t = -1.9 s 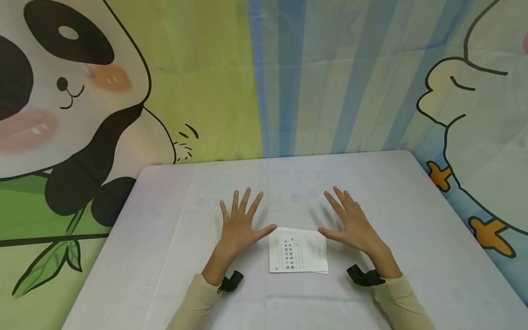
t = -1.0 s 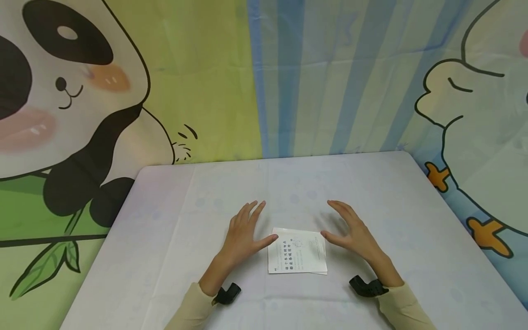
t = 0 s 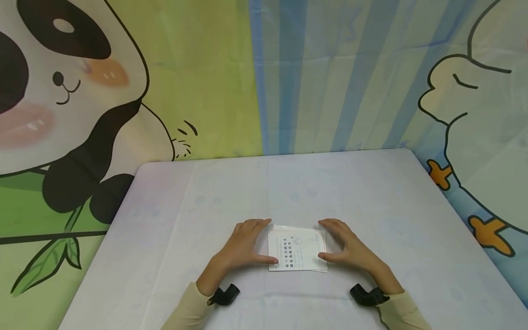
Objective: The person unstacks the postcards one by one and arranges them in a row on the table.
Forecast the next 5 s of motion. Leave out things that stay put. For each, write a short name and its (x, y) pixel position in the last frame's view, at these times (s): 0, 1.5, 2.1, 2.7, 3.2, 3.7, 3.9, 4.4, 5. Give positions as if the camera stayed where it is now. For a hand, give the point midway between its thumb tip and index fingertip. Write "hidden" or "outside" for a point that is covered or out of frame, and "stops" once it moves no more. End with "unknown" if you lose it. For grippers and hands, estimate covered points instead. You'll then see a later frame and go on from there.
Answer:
white postcard with dark blue text: (298, 249) (297, 249) (297, 247) (298, 243) (301, 238) (304, 235) (305, 233) (305, 230) (305, 226)
left hand: (272, 241) (269, 251) (270, 250) (271, 245) (272, 239) (274, 237) (275, 236) (275, 232) (276, 230)
right hand: (318, 240) (318, 249) (319, 248) (321, 245) (324, 239) (325, 235) (326, 234) (327, 230) (328, 228)

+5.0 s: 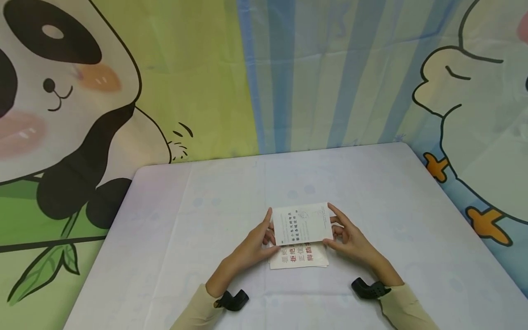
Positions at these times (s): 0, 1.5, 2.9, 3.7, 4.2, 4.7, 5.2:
white postcard with dark blue text: (302, 224) (312, 210) (324, 199) (330, 195) (332, 193) (335, 189) (339, 186)
left hand: (273, 229) (284, 216) (297, 204) (304, 201) (306, 199) (310, 195) (313, 193)
right hand: (325, 225) (333, 215) (346, 205) (351, 203) (354, 200) (359, 197) (362, 195)

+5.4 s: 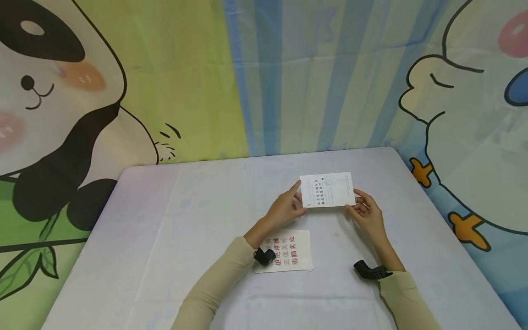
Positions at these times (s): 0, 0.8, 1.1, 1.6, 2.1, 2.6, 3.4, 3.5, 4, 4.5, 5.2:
white postcard with dark blue text: (328, 190) (332, 190) (335, 190) (337, 188) (343, 186) stops
left hand: (302, 196) (309, 195) (310, 194) (313, 192) (319, 190) (322, 189) (324, 192) (324, 192) (324, 192) (324, 189) (319, 191)
right hand: (350, 200) (353, 200) (355, 200) (357, 197) (363, 196) (366, 193) (367, 196) stops

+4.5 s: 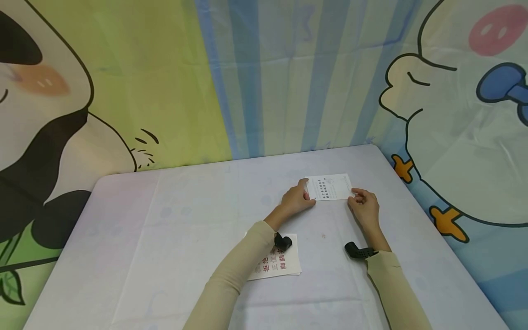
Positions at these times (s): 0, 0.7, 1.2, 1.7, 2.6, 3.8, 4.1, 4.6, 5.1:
left hand: (310, 190) (305, 192) (305, 195) (303, 200) (290, 202) (265, 207) (258, 210) (246, 217) (241, 233)
right hand: (352, 196) (350, 196) (346, 200) (339, 204) (325, 213) (310, 222) (305, 226) (301, 230) (297, 239)

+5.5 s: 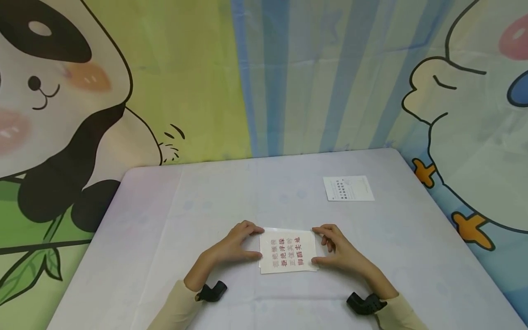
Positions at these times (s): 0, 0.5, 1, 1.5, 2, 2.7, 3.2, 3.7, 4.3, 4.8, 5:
cream postcard with red text: (288, 251) (289, 252) (290, 249) (290, 247) (290, 243) (292, 239) (293, 234) (295, 228) (296, 218) (298, 210) (299, 207)
left hand: (260, 245) (260, 254) (261, 253) (262, 250) (261, 245) (261, 242) (264, 238) (267, 231) (269, 222) (273, 215) (274, 212)
right hand: (311, 246) (310, 249) (311, 248) (311, 244) (311, 241) (313, 239) (314, 236) (315, 229) (316, 220) (318, 213) (319, 211)

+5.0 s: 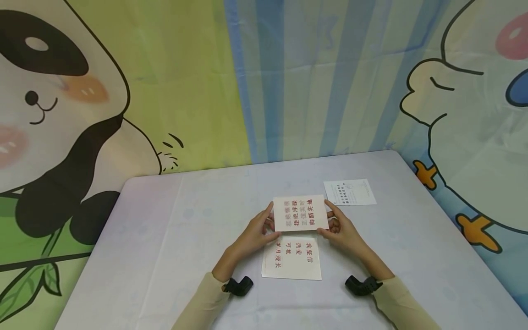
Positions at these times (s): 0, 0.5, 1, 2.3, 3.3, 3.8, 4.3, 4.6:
cream postcard with red text: (300, 213) (302, 206) (303, 202) (303, 198) stops
left hand: (275, 219) (277, 213) (278, 209) (281, 206) (281, 209) (276, 213) (271, 220) (269, 224)
right hand: (320, 217) (322, 211) (322, 208) (321, 204) (321, 209) (321, 212) (322, 215) (322, 216)

